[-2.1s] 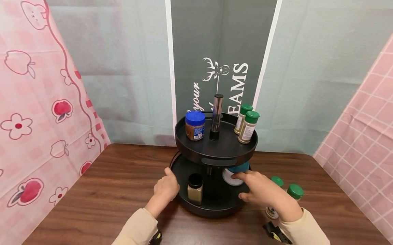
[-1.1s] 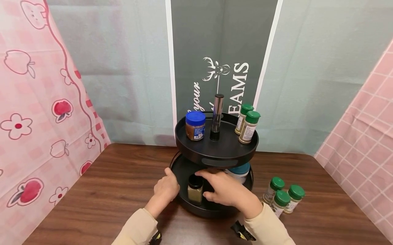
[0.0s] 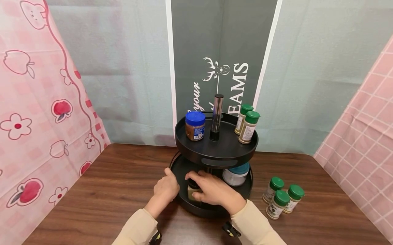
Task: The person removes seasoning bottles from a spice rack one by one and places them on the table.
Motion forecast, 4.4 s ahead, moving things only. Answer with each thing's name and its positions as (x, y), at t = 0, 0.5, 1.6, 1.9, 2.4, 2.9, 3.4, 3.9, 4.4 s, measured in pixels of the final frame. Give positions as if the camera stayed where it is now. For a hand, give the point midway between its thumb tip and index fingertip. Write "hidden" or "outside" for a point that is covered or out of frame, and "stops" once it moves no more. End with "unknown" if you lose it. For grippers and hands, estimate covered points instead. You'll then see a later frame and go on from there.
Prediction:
square spice jar with black lid: (193, 191) (194, 190) (201, 188) (203, 189) (213, 193) (223, 194) (236, 199) (251, 206) (266, 213)
right hand: (193, 189) (193, 189) (199, 183) (201, 184) (210, 187) (221, 189) (235, 194) (249, 200) (265, 207)

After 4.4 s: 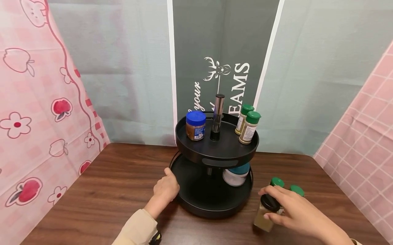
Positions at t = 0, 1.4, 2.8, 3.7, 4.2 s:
square spice jar with black lid: (266, 214) (298, 221) (297, 217) (295, 219) (301, 216)
left hand: (175, 181) (175, 181) (175, 181) (175, 177) (183, 177)
right hand: (265, 208) (300, 218) (298, 211) (298, 209) (279, 200)

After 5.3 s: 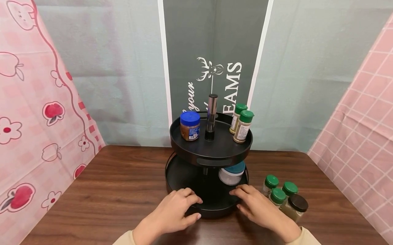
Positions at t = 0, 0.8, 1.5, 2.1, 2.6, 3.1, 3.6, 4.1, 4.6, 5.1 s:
left hand: (204, 212) (211, 236) (197, 229) (176, 213) (163, 203) (162, 202) (173, 209) (186, 222) (188, 224) (176, 215)
right hand: (238, 202) (242, 207) (238, 209) (219, 215) (208, 215) (205, 215) (221, 213) (242, 205) (242, 204) (231, 210)

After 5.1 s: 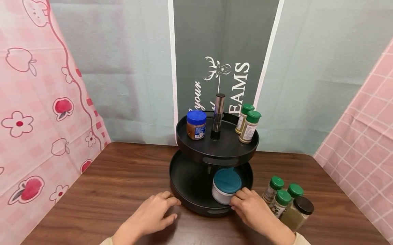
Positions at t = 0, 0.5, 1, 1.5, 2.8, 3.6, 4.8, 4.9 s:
left hand: (181, 213) (168, 203) (161, 196) (158, 193) (181, 214) (171, 207) (158, 194) (158, 194)
right hand: (236, 210) (223, 213) (209, 209) (201, 208) (244, 206) (235, 210) (207, 208) (207, 209)

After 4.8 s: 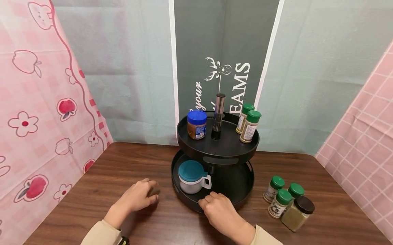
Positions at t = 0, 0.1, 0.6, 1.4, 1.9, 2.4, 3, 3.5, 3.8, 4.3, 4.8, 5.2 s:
white seasoning pot with teal lid: (192, 177) (192, 177) (192, 177) (192, 177) (192, 177) (192, 174) (192, 174) (192, 174) (193, 171) (192, 169) stops
left hand: (160, 193) (160, 193) (164, 193) (177, 193) (192, 189) (208, 190) (213, 193) (215, 190) (213, 191) (213, 183) (203, 175) (197, 168)
right hand: (207, 207) (207, 208) (222, 199) (251, 191) stops

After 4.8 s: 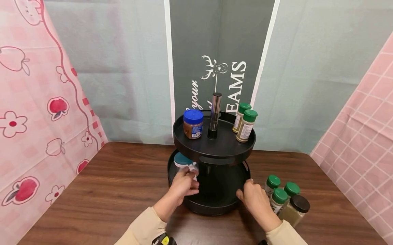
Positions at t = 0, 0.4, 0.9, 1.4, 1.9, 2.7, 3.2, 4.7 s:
white seasoning pot with teal lid: (186, 165) (187, 167) (187, 166) (187, 164) (179, 164) (165, 165) (151, 165) (143, 176)
left hand: (199, 175) (193, 168) (192, 171) (183, 174) (175, 175) (156, 179) (142, 181) (133, 188)

